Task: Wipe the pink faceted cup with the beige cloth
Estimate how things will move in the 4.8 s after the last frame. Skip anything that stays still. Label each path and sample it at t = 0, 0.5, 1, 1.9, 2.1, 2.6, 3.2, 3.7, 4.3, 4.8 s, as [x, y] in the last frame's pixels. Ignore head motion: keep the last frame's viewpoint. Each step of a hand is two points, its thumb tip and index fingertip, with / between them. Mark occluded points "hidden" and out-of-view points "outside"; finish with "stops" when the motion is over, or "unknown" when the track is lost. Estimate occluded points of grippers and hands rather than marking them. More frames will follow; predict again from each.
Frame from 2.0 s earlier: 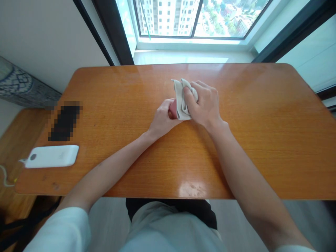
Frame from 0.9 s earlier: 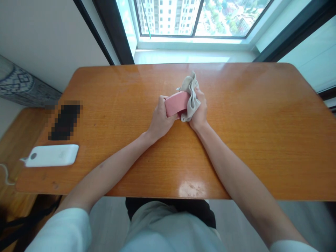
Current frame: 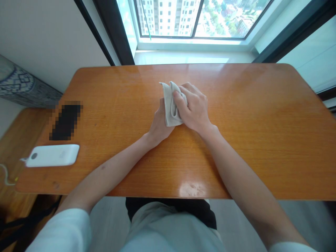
pink faceted cup: [176, 105] [176, 105] hidden hidden hidden [172, 106] [174, 106] [173, 104] [165, 101] [171, 104]
beige cloth: [173, 104] [189, 98] [168, 105] [173, 101] [176, 99] [183, 97] [188, 96] [187, 97] [179, 97] [187, 96]
left hand: [184, 112]/[175, 104] [177, 111]/[169, 103] [181, 112]/[172, 105] [182, 109]/[174, 102] [182, 108]/[172, 104] [180, 106]/[173, 104] [184, 112]/[170, 104] [178, 111]/[168, 103] [166, 109]/[160, 96] [171, 110]/[168, 89]
right hand: [174, 92]/[171, 99] [198, 87]/[178, 92] [167, 97]/[165, 94] [174, 87]/[175, 102] [178, 86]/[179, 102] [192, 86]/[183, 100] [199, 87]/[182, 96] [199, 89]/[182, 92] [191, 88]/[176, 89] [200, 89]/[181, 90]

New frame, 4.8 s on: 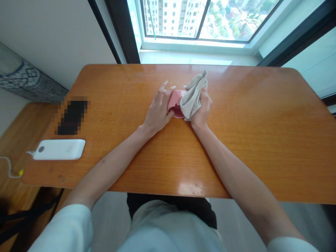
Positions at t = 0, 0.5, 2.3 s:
pink faceted cup: [176, 103] [173, 102] [162, 100]
beige cloth: [193, 96] [183, 104] [170, 107]
left hand: [176, 109]/[174, 88] [183, 109]/[178, 97] [170, 97]/[169, 97]
right hand: [206, 89]/[187, 89] [192, 99]/[180, 103] [175, 109]/[167, 91]

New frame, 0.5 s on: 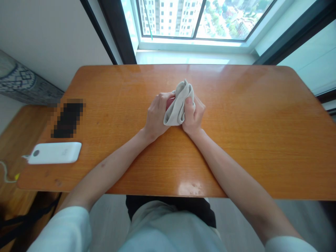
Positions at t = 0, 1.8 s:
pink faceted cup: [170, 103] [158, 101]
beige cloth: [179, 104] [167, 108]
left hand: [179, 109]/[174, 97] [167, 98]/[166, 98]
right hand: [188, 99]/[176, 103] [171, 110]/[162, 92]

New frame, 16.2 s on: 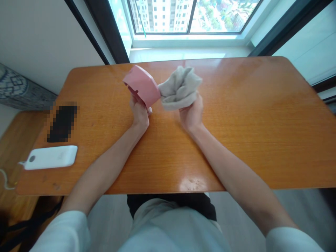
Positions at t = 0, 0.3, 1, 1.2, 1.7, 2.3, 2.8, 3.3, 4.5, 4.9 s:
pink faceted cup: [142, 86] [153, 94] [172, 110] [173, 109] [259, 86] stops
beige cloth: [180, 88] [207, 93] [216, 104] [221, 109] [204, 143] [174, 149] stops
right hand: [193, 90]/[177, 94] [223, 80]/[205, 88] [221, 84]/[210, 82] [240, 85]/[224, 84] [212, 137]/[207, 108] [199, 113]/[195, 105] [191, 92]/[195, 83] unknown

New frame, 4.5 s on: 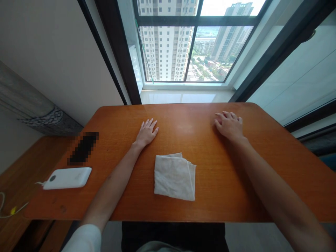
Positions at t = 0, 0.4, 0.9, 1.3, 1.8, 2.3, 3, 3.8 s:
beige cloth: [175, 176] [175, 176] [210, 153] [274, 156] [273, 159] stops
right hand: [216, 120]/[216, 115] [206, 127]/[209, 117] [196, 160]/[193, 145] [248, 147]/[254, 139] [185, 125]/[188, 118] stops

